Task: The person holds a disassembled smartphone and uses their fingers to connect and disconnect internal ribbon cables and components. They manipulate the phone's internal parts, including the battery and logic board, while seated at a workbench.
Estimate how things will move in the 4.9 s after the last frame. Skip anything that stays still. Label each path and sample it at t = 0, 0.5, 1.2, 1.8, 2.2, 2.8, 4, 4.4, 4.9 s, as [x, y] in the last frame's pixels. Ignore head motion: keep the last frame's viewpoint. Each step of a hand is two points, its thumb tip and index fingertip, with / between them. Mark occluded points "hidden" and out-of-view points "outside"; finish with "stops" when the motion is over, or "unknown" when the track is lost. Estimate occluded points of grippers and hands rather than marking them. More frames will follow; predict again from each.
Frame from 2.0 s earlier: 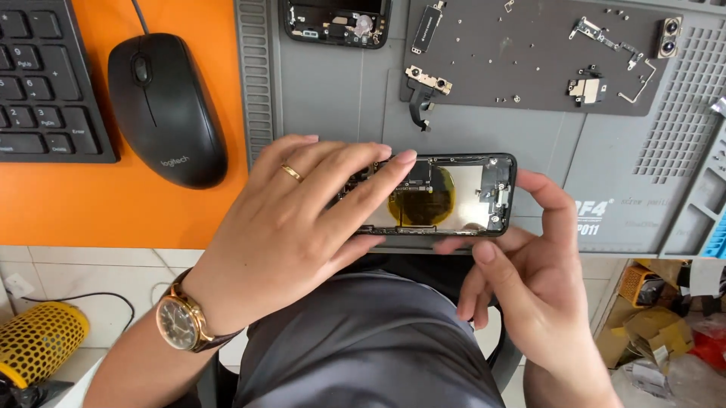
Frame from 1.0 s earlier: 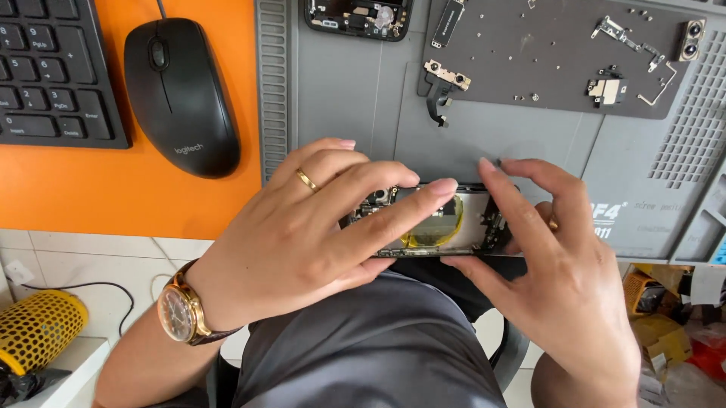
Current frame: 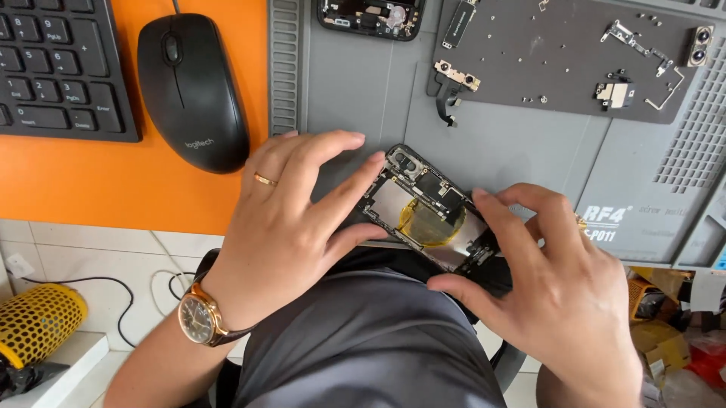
opened smartphone chassis: [431, 215] [427, 227] [422, 206] [427, 220] [423, 220] [424, 219] [414, 205] stops
front camera module with flex cable: [454, 86] [453, 83] [396, 199] [398, 195] stops
left hand: [391, 222]/[381, 157] [330, 204]/[371, 172] [330, 210]/[370, 208] [348, 240]/[365, 229] [373, 223]/[372, 213] [382, 231]/[377, 203] [371, 248]/[363, 211] [357, 220]/[354, 221] [361, 225]/[354, 220]
right hand: [429, 277]/[485, 198] [445, 110]/[450, 107] [427, 224]/[416, 226] [433, 196]/[420, 210] [434, 202]/[427, 212] [421, 210]/[435, 204] [394, 211]/[385, 210] [396, 211]/[389, 211] [397, 228]/[393, 218]

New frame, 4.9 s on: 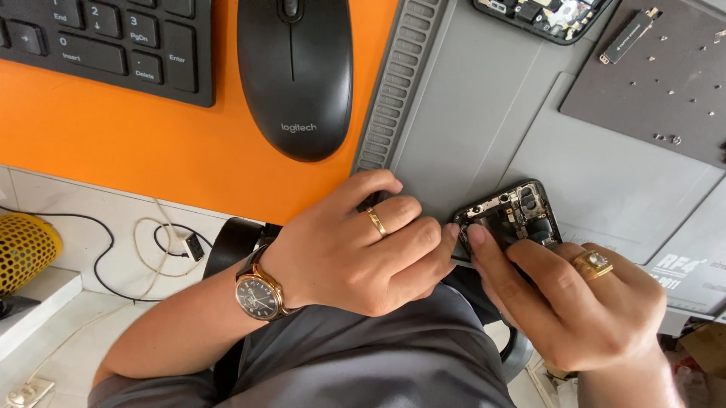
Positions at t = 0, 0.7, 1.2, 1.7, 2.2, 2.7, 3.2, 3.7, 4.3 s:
opened smartphone chassis: [510, 229] [517, 246] [527, 253] [519, 259] [523, 286] [535, 299] [553, 315] stops
front camera module with flex cable: [490, 211] [490, 207] [500, 209] [498, 218] [521, 241] [541, 258] [552, 303] [557, 306] [563, 309]
left hand: [454, 244]/[441, 234] [496, 299]/[496, 208] [498, 297]/[494, 208] [497, 276]/[488, 221] [500, 324]/[438, 174] [558, 301]/[564, 245] [548, 308]/[589, 286] [543, 309]/[587, 304] [543, 311]/[586, 289]
right hand: [474, 245]/[472, 234] [514, 244]/[513, 214] [597, 230]/[587, 200] [549, 266]/[549, 232] [571, 284]/[587, 250] [553, 304]/[599, 264] [562, 307]/[584, 283] [557, 304]/[585, 300] [568, 319]/[573, 287]

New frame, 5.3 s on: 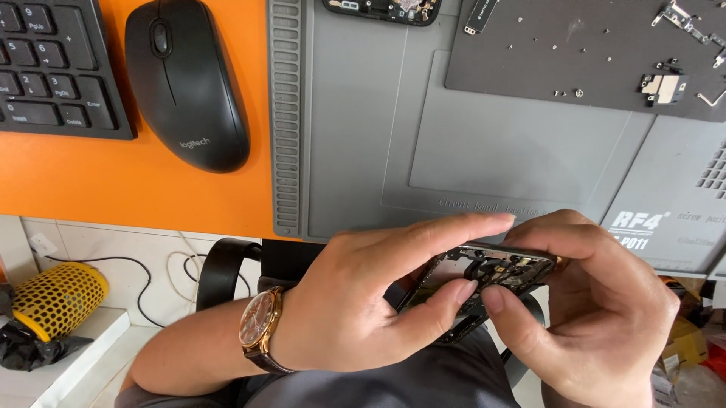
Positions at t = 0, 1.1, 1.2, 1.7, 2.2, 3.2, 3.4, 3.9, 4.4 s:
front camera module with flex cable: [483, 261] [488, 263] [488, 263] [487, 260] [482, 261] [488, 252] [479, 243] stops
left hand: [464, 281]/[498, 224] [468, 280]/[501, 227] [466, 280]/[501, 229] [464, 276]/[497, 225] [466, 283]/[495, 225] [464, 281]/[493, 208] [457, 271]/[488, 198] stops
right hand: [489, 280]/[510, 242] [492, 281]/[502, 246] [491, 281]/[498, 250] [490, 283]/[502, 247] [489, 279]/[495, 248] [492, 277]/[501, 241] [488, 284]/[504, 232] [487, 278]/[507, 232] [482, 276]/[500, 227]

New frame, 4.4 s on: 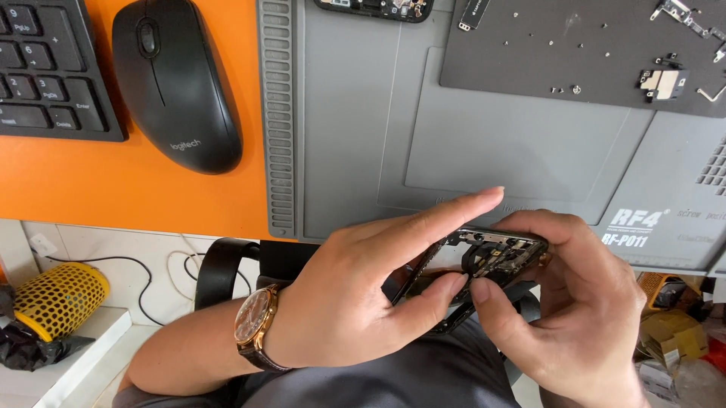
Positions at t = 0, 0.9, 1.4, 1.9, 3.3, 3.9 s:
right hand: [482, 276]/[499, 227] [479, 283]/[495, 234] [481, 284]/[495, 237] [479, 284]/[496, 243] [489, 286]/[501, 244] [489, 284]/[499, 237]

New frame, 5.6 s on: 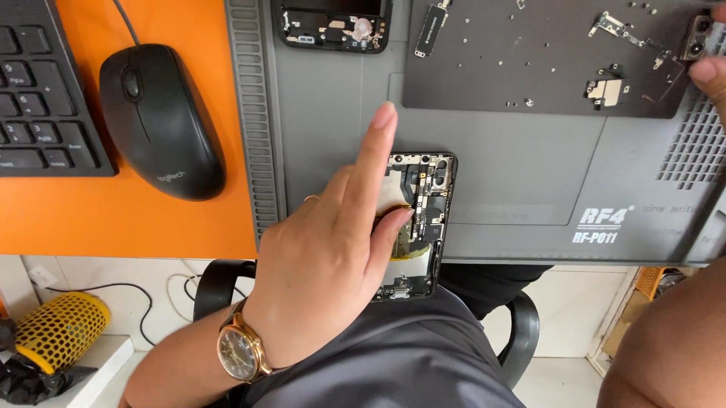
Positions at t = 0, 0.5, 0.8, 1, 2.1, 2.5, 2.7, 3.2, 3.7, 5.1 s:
dual rear camera module: hidden hidden hidden [645, 115] [450, 172] [449, 172] [443, 173] [445, 170] [458, 169] [459, 164]
left hand: [401, 207]/[386, 132] [405, 206]/[379, 128] [372, 189]/[348, 124] [355, 185]/[349, 135] [326, 182]/[333, 143] [321, 183]/[332, 143] [322, 182]/[332, 143] [328, 184]/[333, 144] [340, 190]/[336, 144] [381, 304]/[356, 300]

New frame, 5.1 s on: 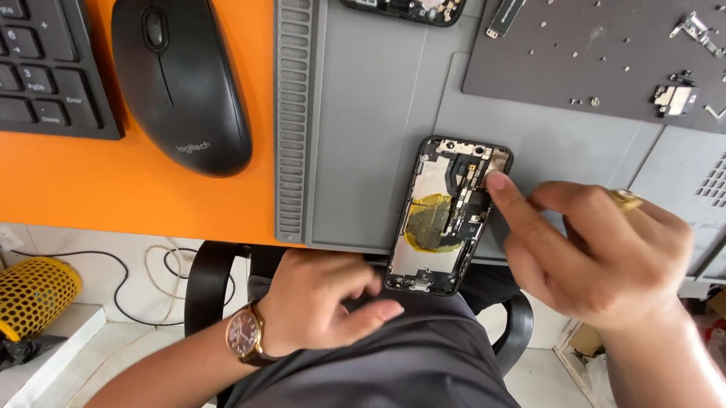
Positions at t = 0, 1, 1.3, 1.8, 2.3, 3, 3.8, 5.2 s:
opened smartphone chassis: [448, 215] [494, 289] [497, 293] [497, 291] [524, 374] [484, 388] [463, 310] [467, 314]
left hand: [397, 307]/[366, 299] [413, 330]/[414, 325] [415, 325]/[422, 316] [414, 328]/[415, 317] [393, 347]/[419, 315] [380, 324]/[395, 313] [467, 318]/[469, 292] [471, 319]/[473, 293]
right hand: [553, 206]/[494, 180] [549, 289]/[553, 258] [548, 290]/[554, 264] [547, 284]/[553, 257] [577, 380]/[616, 340] outside/[596, 407] [500, 309]/[502, 289] [506, 306]/[504, 293]

